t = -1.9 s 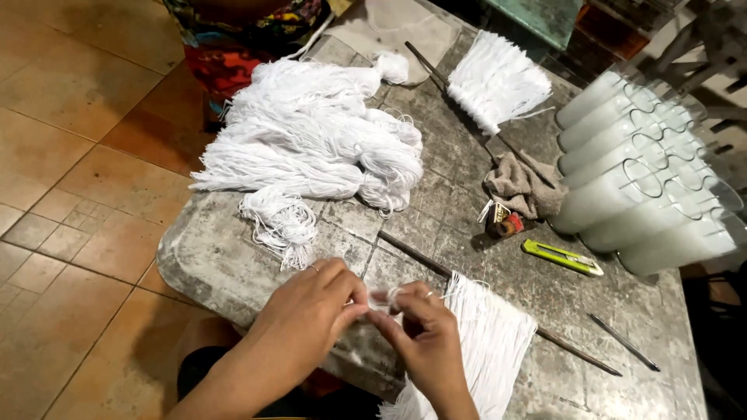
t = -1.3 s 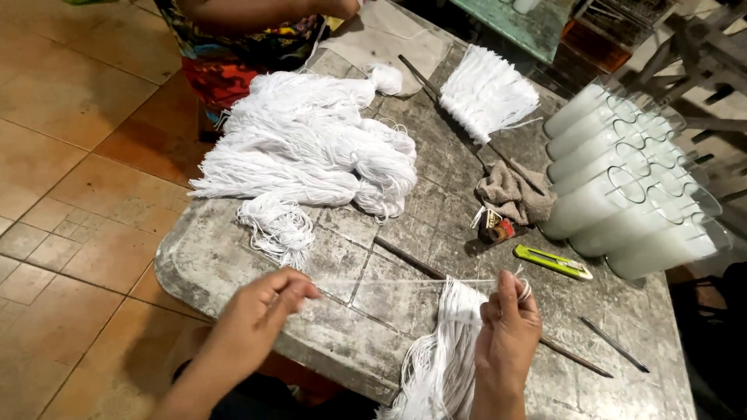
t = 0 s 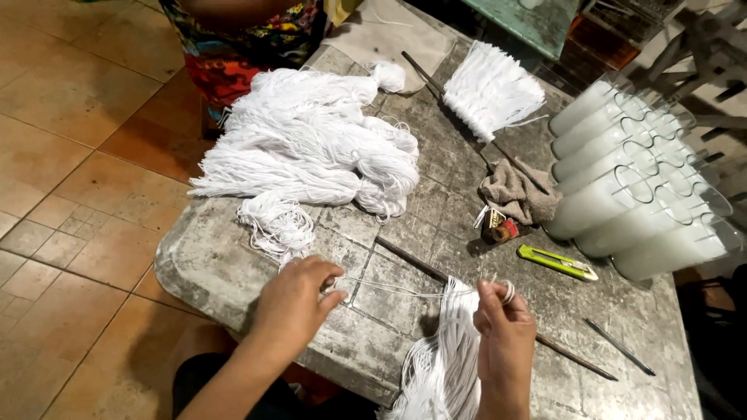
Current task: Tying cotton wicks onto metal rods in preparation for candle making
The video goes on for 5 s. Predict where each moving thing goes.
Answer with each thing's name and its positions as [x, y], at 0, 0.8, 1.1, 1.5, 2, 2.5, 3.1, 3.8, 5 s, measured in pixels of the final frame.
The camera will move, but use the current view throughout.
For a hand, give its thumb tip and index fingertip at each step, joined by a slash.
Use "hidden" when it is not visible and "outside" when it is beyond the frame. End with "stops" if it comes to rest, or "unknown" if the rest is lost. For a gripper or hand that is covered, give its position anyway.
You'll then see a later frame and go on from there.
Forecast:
looped white cotton wick strands: [420, 292] [378, 283] [370, 285] [382, 293] [393, 329] [424, 303] [415, 308] [413, 305] [408, 303]
left hand: [344, 296]/[344, 275] [343, 309]/[339, 301] [313, 300]/[326, 269] [364, 324]/[367, 330] [403, 327]/[407, 313] [421, 362]/[408, 354] [411, 322]/[400, 313] [403, 311]/[407, 301] [393, 303]/[387, 313]
right hand: [485, 288]/[485, 293] [382, 286]/[384, 277] [376, 288]/[375, 282] [377, 287]/[378, 279] [410, 327]/[412, 322] [413, 304]/[418, 302] [410, 316]/[416, 312] [410, 309]/[404, 312] [394, 315]/[393, 312]

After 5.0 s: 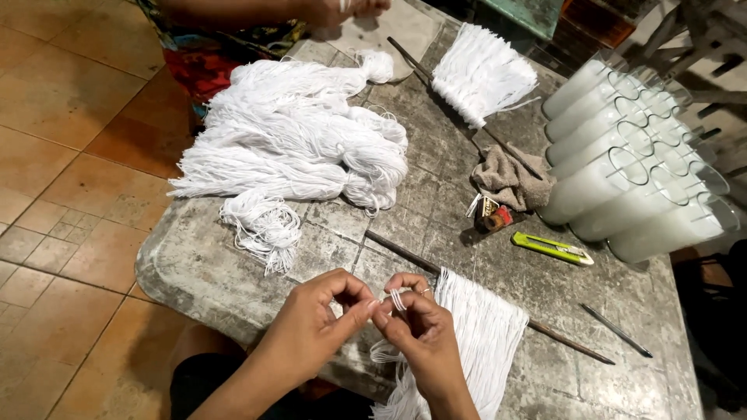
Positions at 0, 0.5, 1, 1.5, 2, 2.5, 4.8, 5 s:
small tangled bundle of white wicks: [263, 226] [263, 226] [263, 226] [263, 226] [263, 226] [263, 226] [283, 235] [253, 229]
looped white cotton wick strands: [392, 302] [396, 298] [387, 298] [386, 302] [383, 309] [393, 303] [618, 357] [457, 345]
left hand: [375, 303]/[370, 313] [377, 303]/[376, 307] [372, 308]/[375, 313] [369, 309]/[370, 312] [366, 312]/[362, 307] [386, 324]/[384, 318] [264, 264]/[271, 224] [287, 290]/[315, 230]
right hand: [378, 315]/[377, 312] [382, 310]/[389, 309] [380, 303]/[383, 303] [380, 312]/[377, 303] [381, 312]/[366, 305] [414, 285]/[375, 262] [695, 371]/[667, 369] [505, 321]/[500, 332]

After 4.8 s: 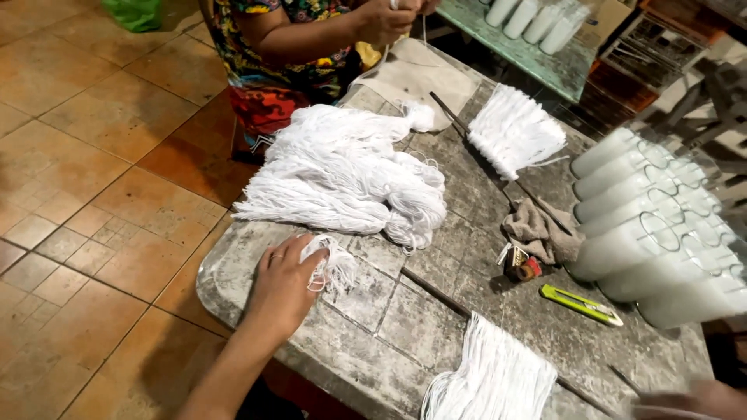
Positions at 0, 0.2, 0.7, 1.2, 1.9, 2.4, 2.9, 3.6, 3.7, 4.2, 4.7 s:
small tangled bundle of white wicks: [327, 261] [308, 254] [320, 263] stops
looped white cotton wick strands: [659, 412] [500, 384] [514, 332] [477, 358] [475, 340] [405, 326] [399, 328] [408, 332] [418, 333] [417, 329] [446, 310]
left hand: [312, 287]/[323, 250] [338, 314]/[368, 261] [404, 334]/[423, 328] [438, 374]/[438, 373] [338, 313]/[341, 297] [380, 332]/[379, 325] [358, 331]/[354, 338] [376, 349]/[373, 341] [386, 347]/[379, 338] [394, 315]/[418, 309] [342, 311]/[347, 304]
right hand: outside [549, 366]/[543, 376] [484, 344]/[489, 313] [528, 339]/[523, 337] [547, 337]/[554, 339] [386, 337]/[388, 331] [391, 334]/[393, 334] [409, 336]/[397, 333] [395, 348]/[389, 341] [402, 341]/[400, 331] [532, 315]/[530, 330]

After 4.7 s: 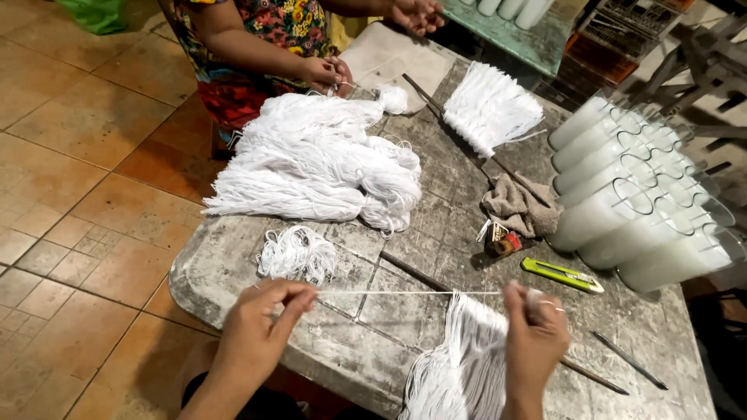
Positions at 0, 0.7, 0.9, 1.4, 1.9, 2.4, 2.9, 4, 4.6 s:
looped white cotton wick strands: [420, 293] [379, 300] [381, 299] [387, 321] [394, 335] [408, 326] [411, 328] [408, 322] [395, 331]
left hand: [313, 301]/[319, 294] [332, 317]/[341, 327] [355, 322]/[347, 288] [386, 335]/[391, 333] [387, 334]/[392, 322] [399, 344]/[383, 331] [392, 324]/[385, 326] [387, 322]/[388, 324] [392, 323]/[391, 324]
right hand: [508, 291]/[506, 306] [374, 305]/[374, 298] [372, 305]/[373, 301] [379, 330]/[378, 327] [402, 340]/[405, 338] [407, 323]/[410, 321] [400, 334]/[418, 309] [402, 324]/[404, 312] [430, 313]/[397, 319]

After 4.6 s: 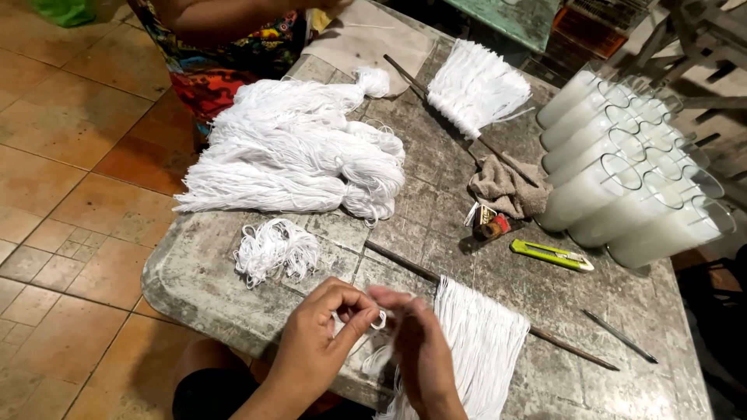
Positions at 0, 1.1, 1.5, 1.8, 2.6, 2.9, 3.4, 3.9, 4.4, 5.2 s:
small tangled bundle of white wicks: [277, 250] [277, 250] [277, 250] [277, 250] [277, 250] [277, 250] [265, 246] [291, 235] [278, 236] [295, 256]
looped white cotton wick strands: [378, 321] [384, 320] [374, 302] [373, 318] [372, 307] [366, 308] [322, 299] hidden hidden [348, 298]
left hand: [374, 314]/[373, 315] [352, 298]/[355, 309] [359, 312]/[355, 320] [359, 312]/[360, 300] [370, 338]/[360, 328] [308, 292]/[314, 298] [277, 265]/[282, 242] [300, 267]/[309, 251] [271, 252]/[277, 237] [291, 278]/[304, 260]
right hand: [415, 301]/[381, 308] [379, 320]/[376, 317] [368, 313]/[370, 317] [374, 316]/[369, 333] [411, 283]/[366, 269] [443, 271]/[433, 271] [318, 266]/[319, 271] [542, 335]/[554, 341] [667, 352]/[638, 333] [336, 305]/[338, 309]

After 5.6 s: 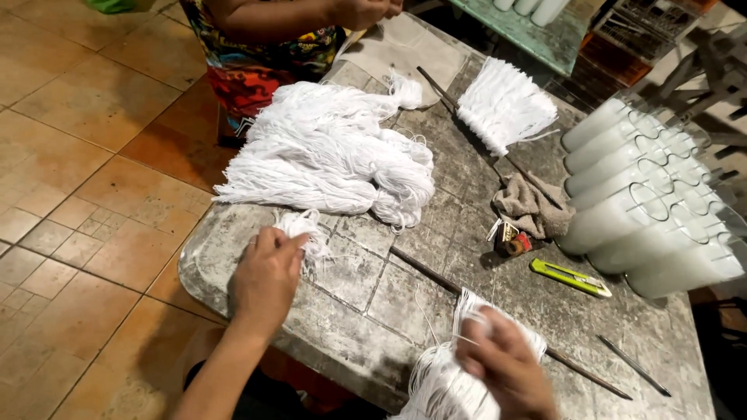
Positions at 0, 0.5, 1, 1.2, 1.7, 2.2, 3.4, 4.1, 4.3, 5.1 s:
looped white cotton wick strands: [473, 321] [484, 303] [534, 354] [535, 359] [446, 317] [396, 301] [447, 284] [420, 284] [420, 297] [416, 328]
left hand: [298, 256]/[306, 237] [396, 297]/[404, 316] [415, 297]/[424, 283] [409, 298]/[399, 293] [359, 296]/[363, 292] [360, 303]/[354, 298] [387, 306]/[398, 321] [366, 294]/[370, 286] [399, 312]/[398, 301] [417, 322]/[427, 303]
right hand: [465, 340]/[463, 335] [456, 310]/[466, 313] [524, 360]/[528, 363] [535, 351]/[541, 357] [509, 303]/[495, 316] [381, 310]/[386, 303] [441, 280]/[445, 279] [472, 286]/[459, 296] [399, 309]/[396, 292] [420, 323]/[420, 319]

